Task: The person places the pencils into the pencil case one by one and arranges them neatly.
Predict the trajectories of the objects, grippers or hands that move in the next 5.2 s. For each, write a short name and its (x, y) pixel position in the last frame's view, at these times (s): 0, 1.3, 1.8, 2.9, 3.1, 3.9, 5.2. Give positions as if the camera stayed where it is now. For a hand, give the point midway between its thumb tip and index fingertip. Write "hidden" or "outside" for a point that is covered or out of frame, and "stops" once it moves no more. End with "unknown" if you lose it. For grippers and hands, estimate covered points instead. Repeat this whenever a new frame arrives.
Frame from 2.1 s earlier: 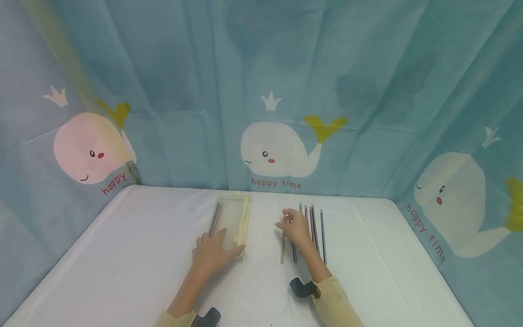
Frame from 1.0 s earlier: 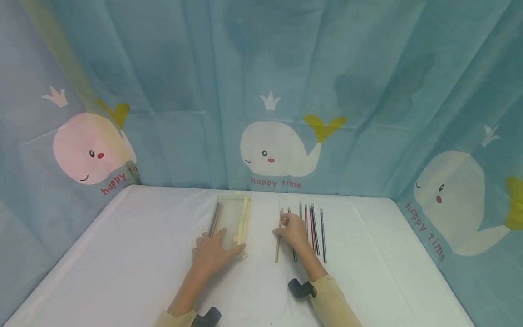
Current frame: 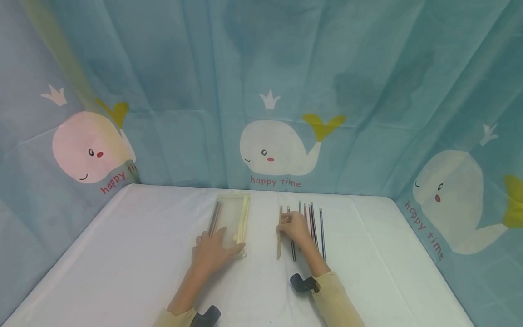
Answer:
yellow pencil: (279, 233) (272, 231) (265, 231) (250, 229) (248, 229) hidden hidden
right hand: (275, 223) (267, 221) (259, 221) (243, 219) stops

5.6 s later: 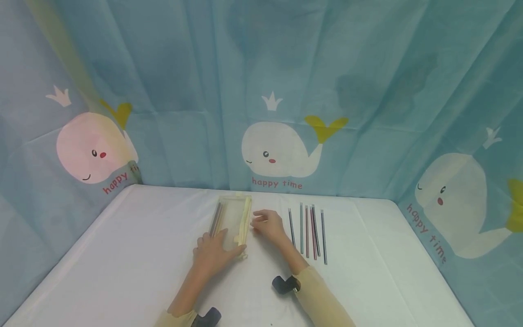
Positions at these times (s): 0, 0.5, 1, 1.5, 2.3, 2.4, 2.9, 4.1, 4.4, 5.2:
right hand: (247, 220) (258, 220) (262, 219) (273, 216) (282, 216) (281, 217) (281, 223) (283, 224) (283, 224) (278, 223)

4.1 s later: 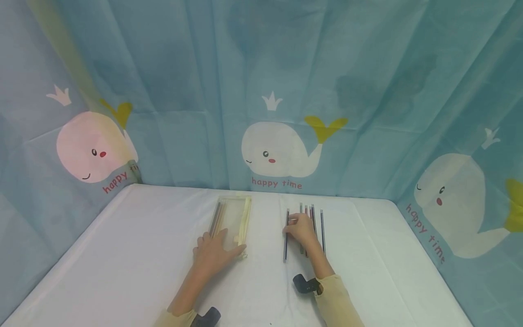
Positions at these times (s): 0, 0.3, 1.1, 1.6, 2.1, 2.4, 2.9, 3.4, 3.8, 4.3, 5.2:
dark blue pencil: (286, 236) (286, 235) (282, 233) (277, 233) (271, 233) (263, 232) (253, 230) (248, 230) hidden hidden hidden
right hand: (282, 224) (282, 224) (277, 222) (272, 223) (265, 222) (257, 221) (247, 220) (243, 218) (239, 217) (236, 218) (247, 221)

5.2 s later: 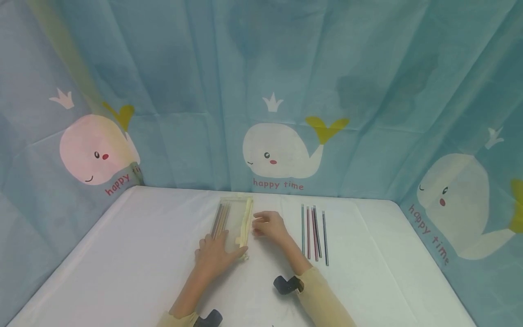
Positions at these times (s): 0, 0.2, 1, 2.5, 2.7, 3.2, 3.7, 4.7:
right hand: (248, 222) (256, 222) (277, 219) (290, 218) (288, 221) (286, 225) stops

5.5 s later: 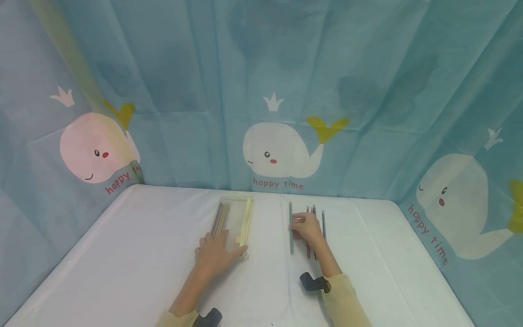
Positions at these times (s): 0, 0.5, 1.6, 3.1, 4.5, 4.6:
green pencil: (291, 227) (284, 229) (262, 232) hidden hidden hidden
right hand: (287, 222) (279, 225) (257, 227) (239, 223) (247, 223) (251, 224)

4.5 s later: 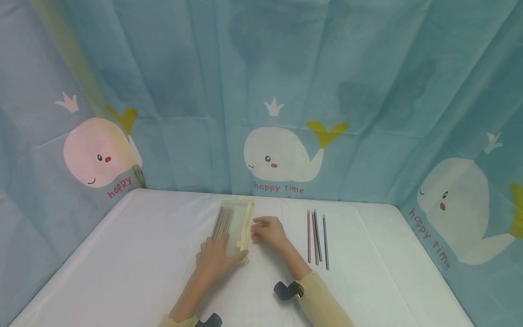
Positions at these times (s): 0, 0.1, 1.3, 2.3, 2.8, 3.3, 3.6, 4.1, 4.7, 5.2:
red pencil: (309, 237) (309, 237) (309, 237) (308, 236) (304, 237) (302, 238) (301, 237) (301, 237) (300, 237) (296, 236)
right hand: (248, 227) (252, 228) (282, 221) (300, 219) (296, 223) (295, 228) stops

